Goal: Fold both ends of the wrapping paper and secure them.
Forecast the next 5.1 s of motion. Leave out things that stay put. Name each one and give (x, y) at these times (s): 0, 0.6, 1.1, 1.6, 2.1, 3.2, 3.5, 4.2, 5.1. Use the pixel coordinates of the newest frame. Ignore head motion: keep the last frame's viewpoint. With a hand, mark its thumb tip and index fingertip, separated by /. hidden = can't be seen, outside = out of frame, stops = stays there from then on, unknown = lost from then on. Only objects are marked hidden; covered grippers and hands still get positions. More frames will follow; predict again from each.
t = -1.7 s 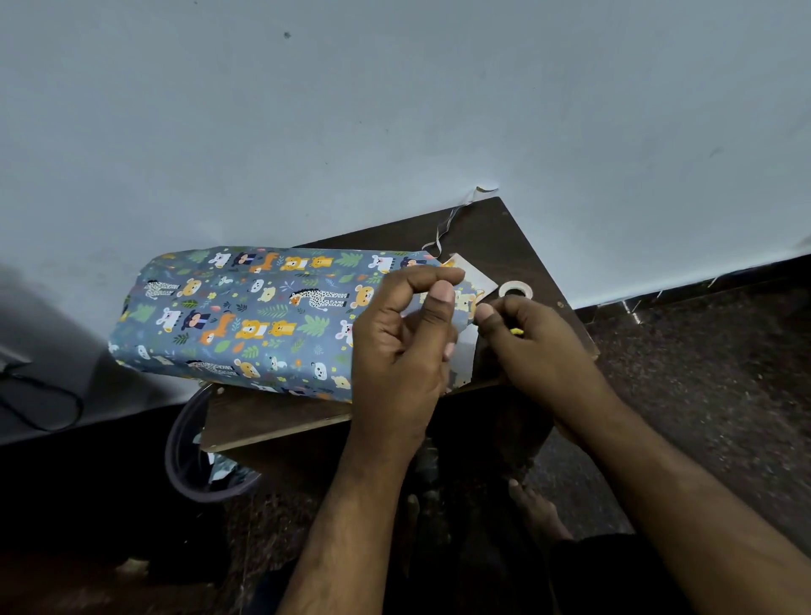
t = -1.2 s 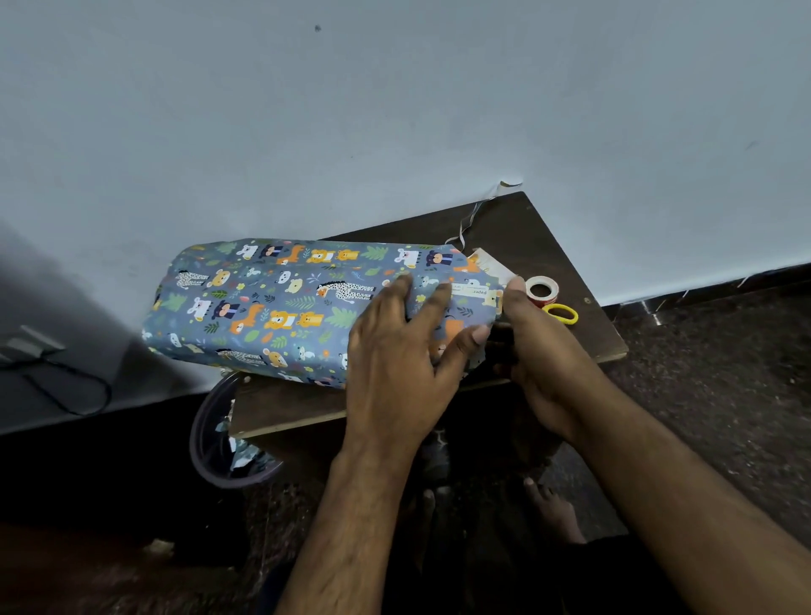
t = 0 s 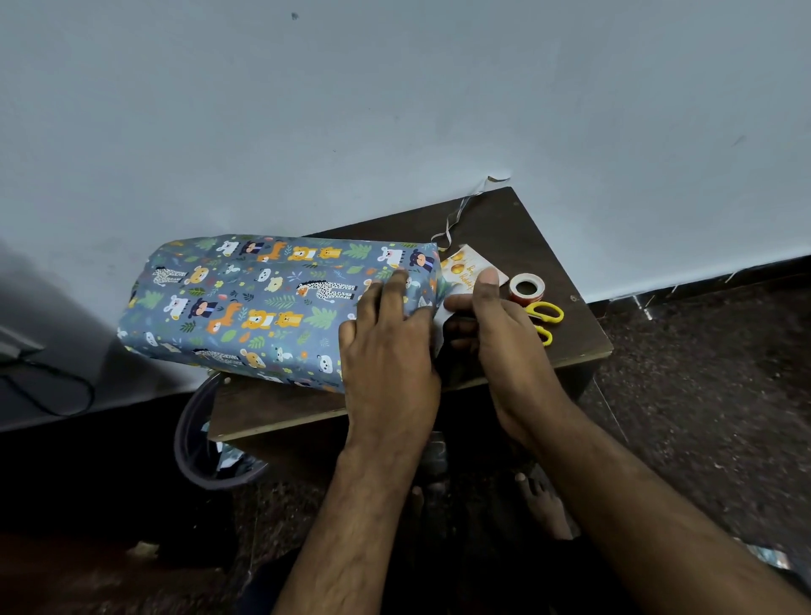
box wrapped in animal-print paper: (281, 311) (280, 309) (283, 308) (278, 308) (273, 308) stops
left hand: (415, 346)/(425, 327) (413, 336)/(409, 280) (408, 333)/(418, 289) (406, 336)/(399, 285) (406, 333)/(402, 281) (402, 331)/(401, 283) (402, 333)/(402, 282) (403, 332)/(406, 276) (404, 337)/(415, 303)
right hand: (489, 271)/(441, 303) (491, 247)/(436, 271) (488, 248)/(441, 250) (457, 294)/(444, 309) (449, 304)/(443, 311) (434, 300)/(423, 315) (445, 305)/(432, 309) (437, 302)/(433, 313) (449, 296)/(445, 308)

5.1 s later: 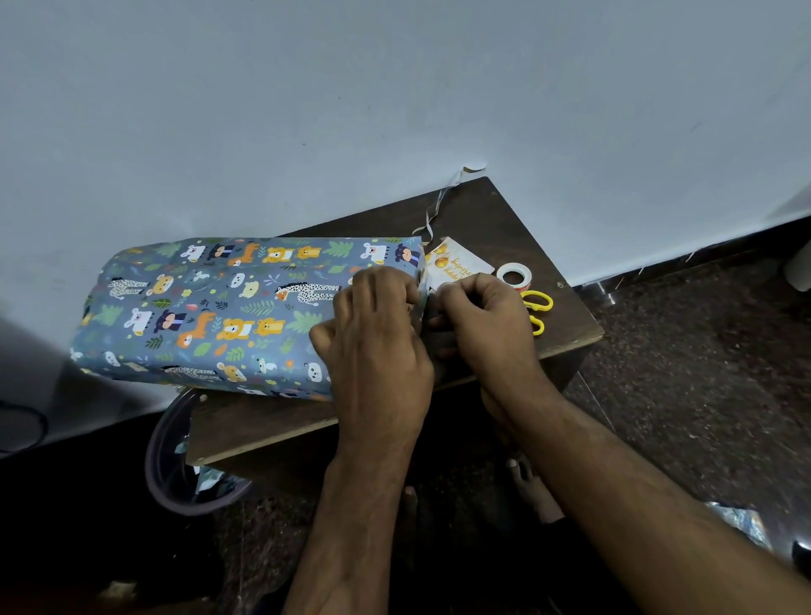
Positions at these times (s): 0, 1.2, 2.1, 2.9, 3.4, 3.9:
left hand: (400, 336)/(411, 299) (416, 286)/(413, 299) (427, 310)/(410, 292) (407, 331)/(407, 290) (404, 329)/(403, 290) (401, 325)/(400, 290)
right hand: (443, 290)/(439, 302) (434, 281)/(421, 296) (448, 287)/(437, 300) (432, 291)/(429, 305) (423, 290)/(418, 307) (416, 284)/(408, 303)

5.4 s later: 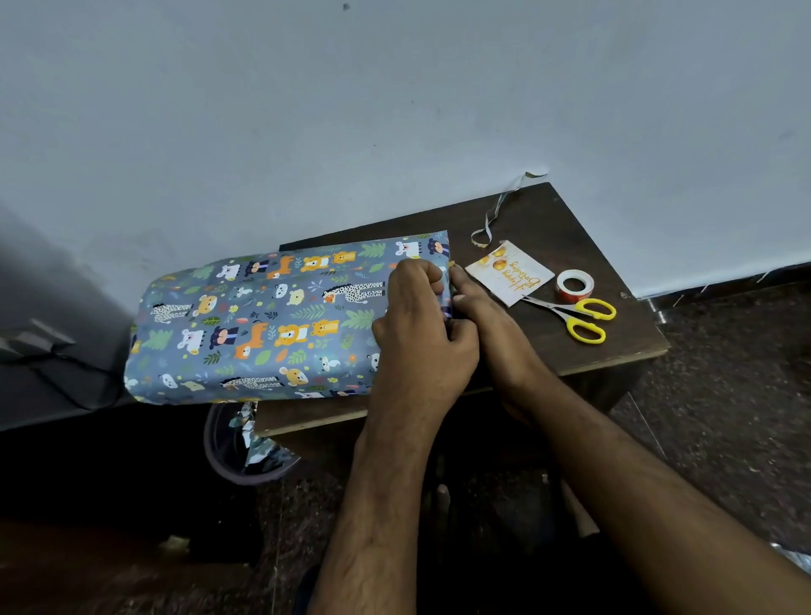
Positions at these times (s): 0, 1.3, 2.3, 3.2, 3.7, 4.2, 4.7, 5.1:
box wrapped in animal-print paper: (294, 322) (259, 360) (314, 359) (383, 231) (451, 222) (484, 313) (538, 281) (458, 259)
left hand: (455, 320)/(444, 279) (375, 246)/(360, 233) (360, 276)/(353, 262) (394, 419)/(277, 338) (373, 396)/(151, 157) (395, 370)/(83, 55) (407, 346)/(259, 62) (349, 293)/(270, 22)
right hand: (453, 302)/(441, 264) (421, 314)/(412, 311) (457, 369)/(454, 312) (488, 372)/(492, 332) (567, 337)/(599, 167) (590, 307)/outside (607, 274)/outside (510, 195)/outside

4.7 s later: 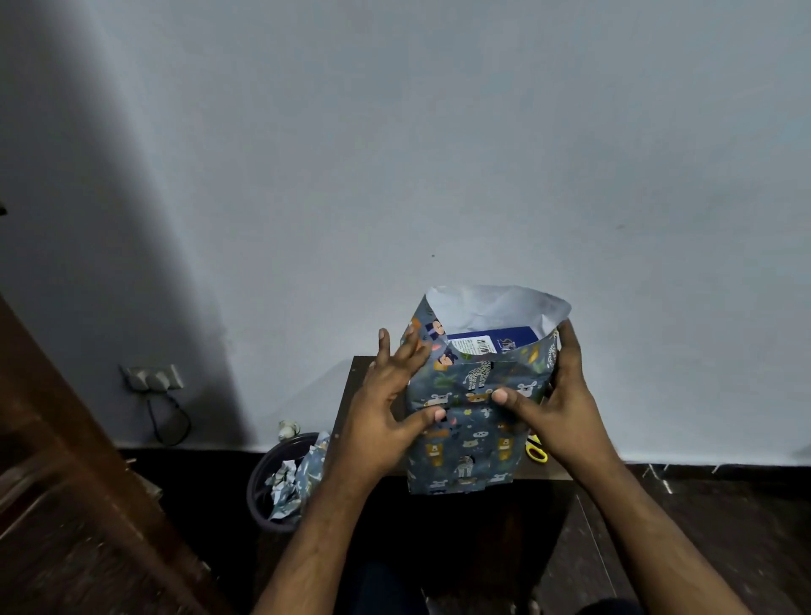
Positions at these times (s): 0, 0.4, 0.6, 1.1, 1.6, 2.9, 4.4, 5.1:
box wrapped in animal-print paper: (479, 396) (460, 386) (453, 380) stops
left hand: (442, 408)/(427, 337) (429, 389)/(433, 333) (429, 371)/(429, 323) (453, 380)/(452, 344) (556, 333)/(511, 360) (417, 344)/(407, 320) (429, 354)/(428, 336) (442, 398)/(436, 364)
right hand: (494, 397)/(550, 314) (475, 374)/(518, 299) (470, 369)/(509, 304) (478, 375)/(516, 303) (484, 371)/(511, 305) (548, 313)/(494, 307) (471, 331)/(463, 321) (487, 312)/(507, 315)

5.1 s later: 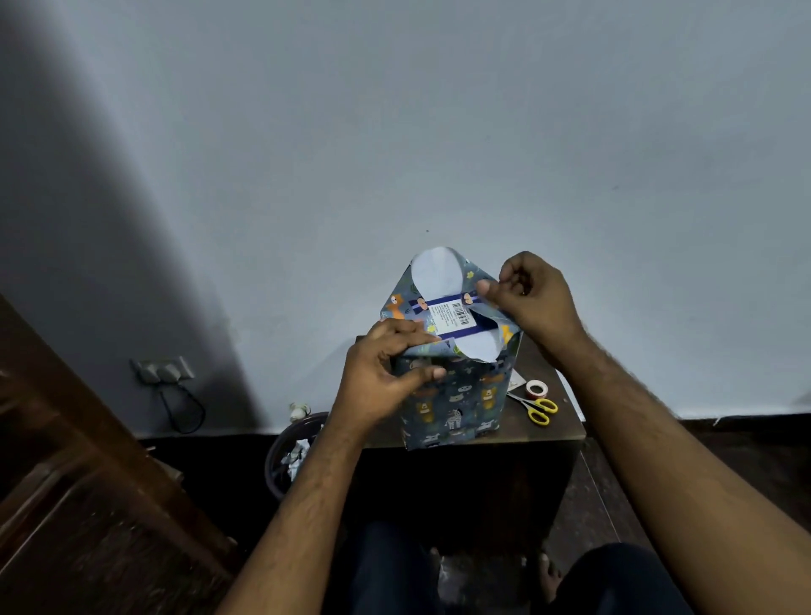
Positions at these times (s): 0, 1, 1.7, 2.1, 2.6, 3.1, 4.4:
left hand: (441, 370)/(434, 337) (434, 323)/(431, 330) (437, 319)/(422, 305) (430, 317)/(408, 308) (429, 331)/(417, 315) (427, 344)/(430, 319) (431, 327)/(443, 307)
right hand: (481, 284)/(501, 285) (488, 312)/(486, 313) (479, 292)/(479, 300) (469, 298)/(482, 299) (460, 299)/(468, 297) (468, 306)/(460, 298) (493, 324)/(470, 302)

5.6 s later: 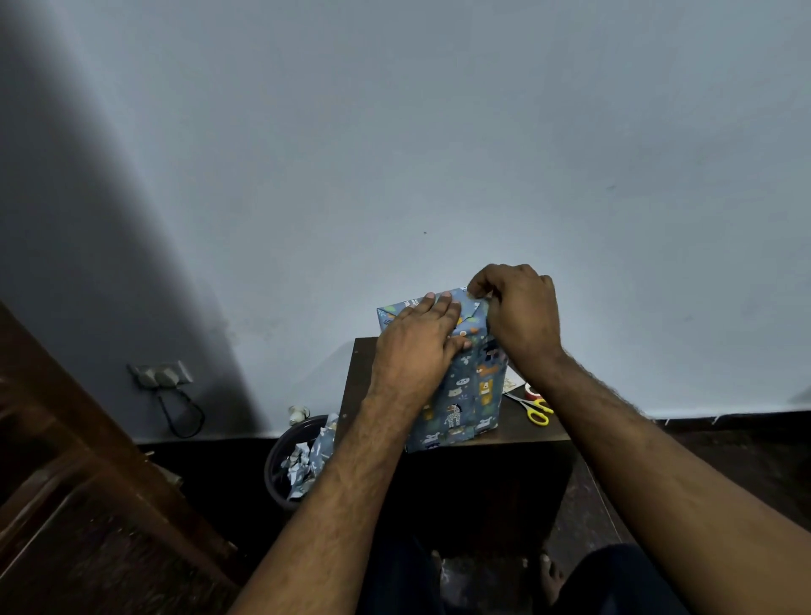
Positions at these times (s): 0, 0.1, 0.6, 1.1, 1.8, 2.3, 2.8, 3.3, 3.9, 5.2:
box wrapped in animal-print paper: (446, 368) (446, 369) (446, 365) (443, 360) (397, 358) (392, 341) stops
red and white tape roll: (532, 391) (532, 391) (532, 391) (532, 391) (532, 391) (532, 391) (532, 391) (532, 391) (532, 388) (483, 382)
left hand: (469, 329)/(456, 289) (468, 333)/(455, 292) (459, 333)/(411, 292) (442, 339)/(393, 312) (420, 336)/(384, 302) (456, 339)/(430, 305) (524, 405)/(507, 368) (504, 416)/(488, 388) (499, 412)/(482, 386) (494, 389)/(478, 367)
right hand: (499, 302)/(473, 292) (479, 287)/(461, 284) (481, 282)/(480, 267) (494, 301)/(488, 282) (428, 346)/(417, 331) (454, 337)/(454, 317) (543, 372)/(534, 364) (546, 400)/(541, 392) (525, 391)/(539, 376) (495, 385)/(490, 379)

